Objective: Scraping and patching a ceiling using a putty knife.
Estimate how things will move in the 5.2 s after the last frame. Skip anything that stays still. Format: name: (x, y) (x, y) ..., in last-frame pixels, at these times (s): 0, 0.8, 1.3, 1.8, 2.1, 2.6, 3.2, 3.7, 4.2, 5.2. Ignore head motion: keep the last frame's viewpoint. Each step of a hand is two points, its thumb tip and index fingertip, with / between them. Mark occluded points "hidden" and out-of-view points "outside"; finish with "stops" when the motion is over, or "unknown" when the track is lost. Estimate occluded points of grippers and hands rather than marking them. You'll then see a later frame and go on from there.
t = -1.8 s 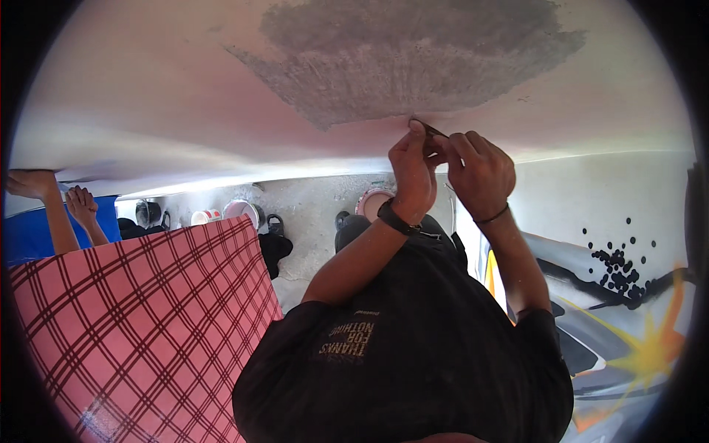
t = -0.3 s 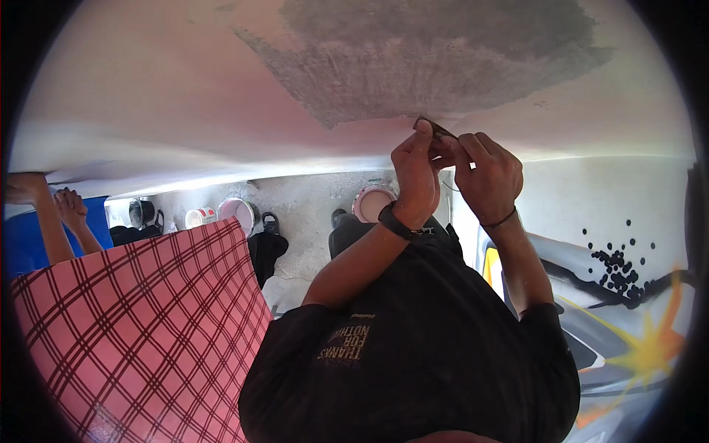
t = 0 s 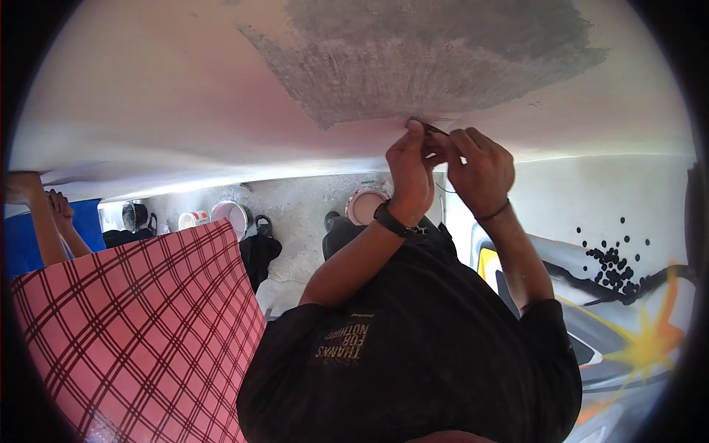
metal putty knife: (432, 131) (414, 131) (427, 135) (421, 138) (411, 137) (456, 140) (443, 133) (426, 132) (364, 132) (431, 136)
left hand: (406, 122)/(430, 138) (388, 125)/(413, 137) (395, 126)/(420, 138) (392, 131)/(413, 141) (386, 128)/(408, 139) (439, 133)/(458, 145) (418, 125)/(440, 138) (405, 123)/(427, 137) (343, 123)/(368, 133) (413, 125)/(431, 141)
right hand: (441, 137)/(451, 145) (424, 137)/(434, 146) (435, 144)/(442, 149) (429, 146)/(438, 154) (423, 142)/(431, 148) (471, 148)/(481, 155) (453, 143)/(461, 149) (432, 140)/(444, 150) (380, 135)/(390, 142) (440, 145)/(449, 154)

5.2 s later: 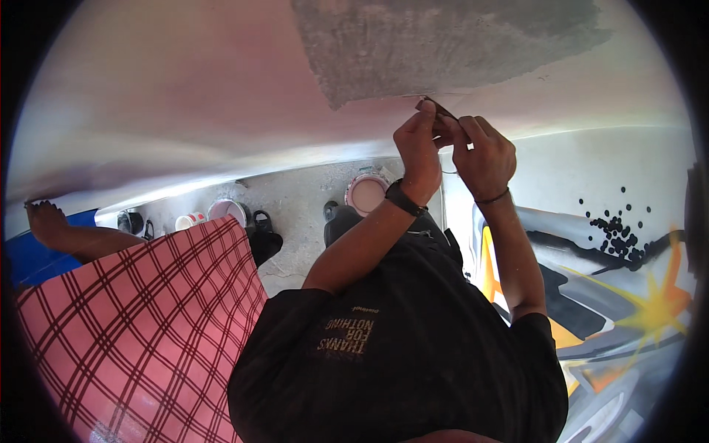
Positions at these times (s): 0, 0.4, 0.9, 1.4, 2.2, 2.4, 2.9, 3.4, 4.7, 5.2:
metal putty knife: (442, 113) (389, 114) (462, 114) (437, 113) (412, 114) (440, 113) (451, 115) (428, 113) (461, 133) (409, 150)
left hand: (423, 103)/(441, 119) (369, 106)/(393, 115) (442, 104)/(461, 119) (416, 104)/(435, 120) (396, 108)/(414, 118) (420, 105)/(436, 117) (427, 107)/(442, 119) (408, 106)/(428, 119) (443, 117)/(452, 128) (414, 148)/(412, 157)
right hand: (452, 121)/(460, 130) (409, 119)/(414, 123) (474, 121)/(482, 130) (452, 122)/(455, 127) (430, 123)/(436, 127) (449, 120)/(457, 126) (458, 121)/(465, 128) (442, 120)/(451, 128) (482, 166)/(481, 155) (423, 154)/(417, 149)

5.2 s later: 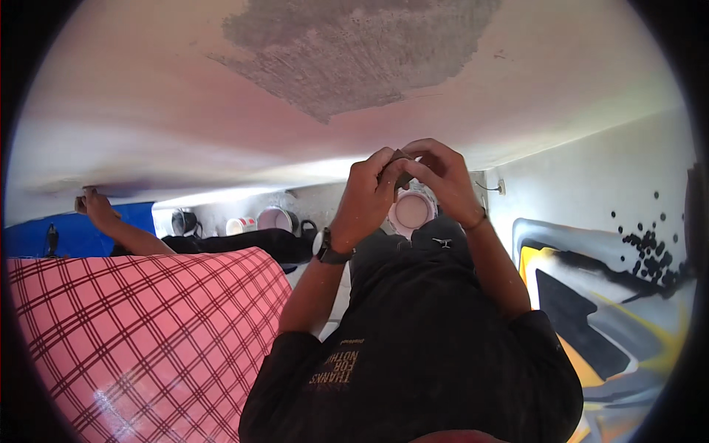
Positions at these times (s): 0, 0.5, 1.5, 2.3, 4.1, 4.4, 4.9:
metal putty knife: (399, 161) (380, 117) (377, 111) (384, 111) (434, 103) (437, 105) (455, 103)
left hand: (401, 158)/(404, 167) (372, 122)/(357, 129) (371, 117)/(362, 126) (380, 117)/(373, 120) (422, 116)/(405, 124) (427, 117)/(412, 124) (443, 114)/(427, 122)
right hand: (412, 164)/(408, 160) (399, 122)/(408, 120) (390, 107)/(372, 121) (392, 109)/(373, 125) (439, 108)/(413, 118) (446, 108)/(422, 118) (460, 108)/(433, 121)

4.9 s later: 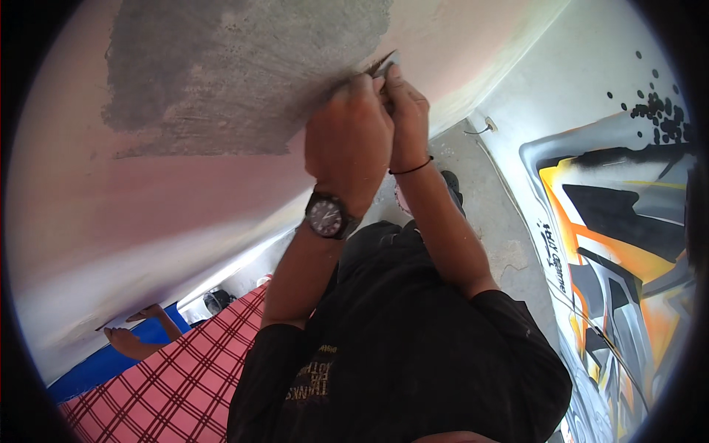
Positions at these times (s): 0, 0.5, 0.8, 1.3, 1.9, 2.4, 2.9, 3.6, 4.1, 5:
metal putty knife: (383, 69) (366, 84) (359, 89) (365, 84) (346, 101) (350, 88) (339, 98) (339, 97) (343, 99) (313, 144)
left hand: (375, 87)/(365, 105) (366, 97)/(357, 115) (360, 102)/(352, 119) (364, 95)/(354, 114) (341, 113)/(337, 125) (340, 108)/(333, 122) (331, 118)/(323, 130) (334, 117)/(324, 129) (336, 118)/(326, 134) (307, 154)/(306, 159)
right hand: (393, 71)/(373, 99) (381, 78)/(361, 102) (375, 83)/(357, 105) (381, 78)/(362, 104) (360, 93)/(341, 120) (357, 89)/(337, 116) (350, 96)/(333, 125) (350, 97)/(334, 123) (353, 99)/(337, 125) (325, 134)/(313, 159)

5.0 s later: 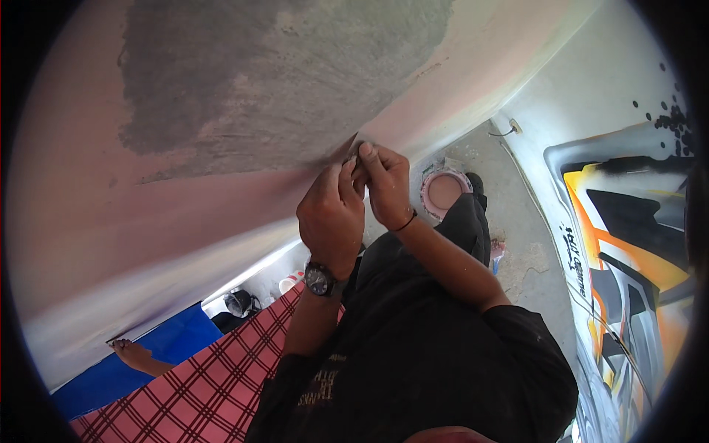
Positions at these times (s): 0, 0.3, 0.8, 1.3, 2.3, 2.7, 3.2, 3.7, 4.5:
metal putty knife: (353, 151) (360, 142) (354, 137) (352, 137) (376, 117) (380, 119) (382, 118) (390, 106) (400, 99)
left hand: (348, 162)/(347, 166) (353, 157)/(348, 165) (350, 154)/(343, 168) (346, 148)/(344, 158) (370, 136)/(366, 145) (379, 130)/(373, 144) (382, 130)/(377, 144) (388, 124)/(383, 133) (399, 116)/(391, 132)
right hand: (365, 141)/(352, 166) (368, 137)/(354, 162) (366, 135)/(352, 160) (364, 129)/(352, 157) (386, 116)/(371, 143) (393, 109)/(379, 137) (394, 110)/(380, 139) (401, 103)/(387, 132) (410, 96)/(395, 124)

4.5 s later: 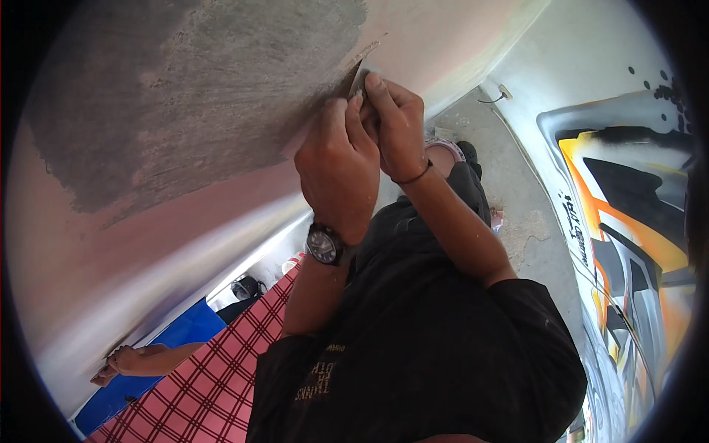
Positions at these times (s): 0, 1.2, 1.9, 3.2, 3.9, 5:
metal putty knife: (359, 81) (372, 70) (395, 131) (375, 88) (375, 88) (381, 90)
left hand: (357, 100)/(352, 117) (369, 85)/(365, 102) (383, 139)/(397, 146) (363, 95)/(377, 98) (359, 94)/(373, 96) (375, 105)/(390, 109)
right hand: (370, 76)/(358, 107) (384, 63)/(371, 93) (413, 179)/(407, 172) (402, 123)/(391, 118) (397, 122)/(388, 119) (414, 130)/(404, 127)

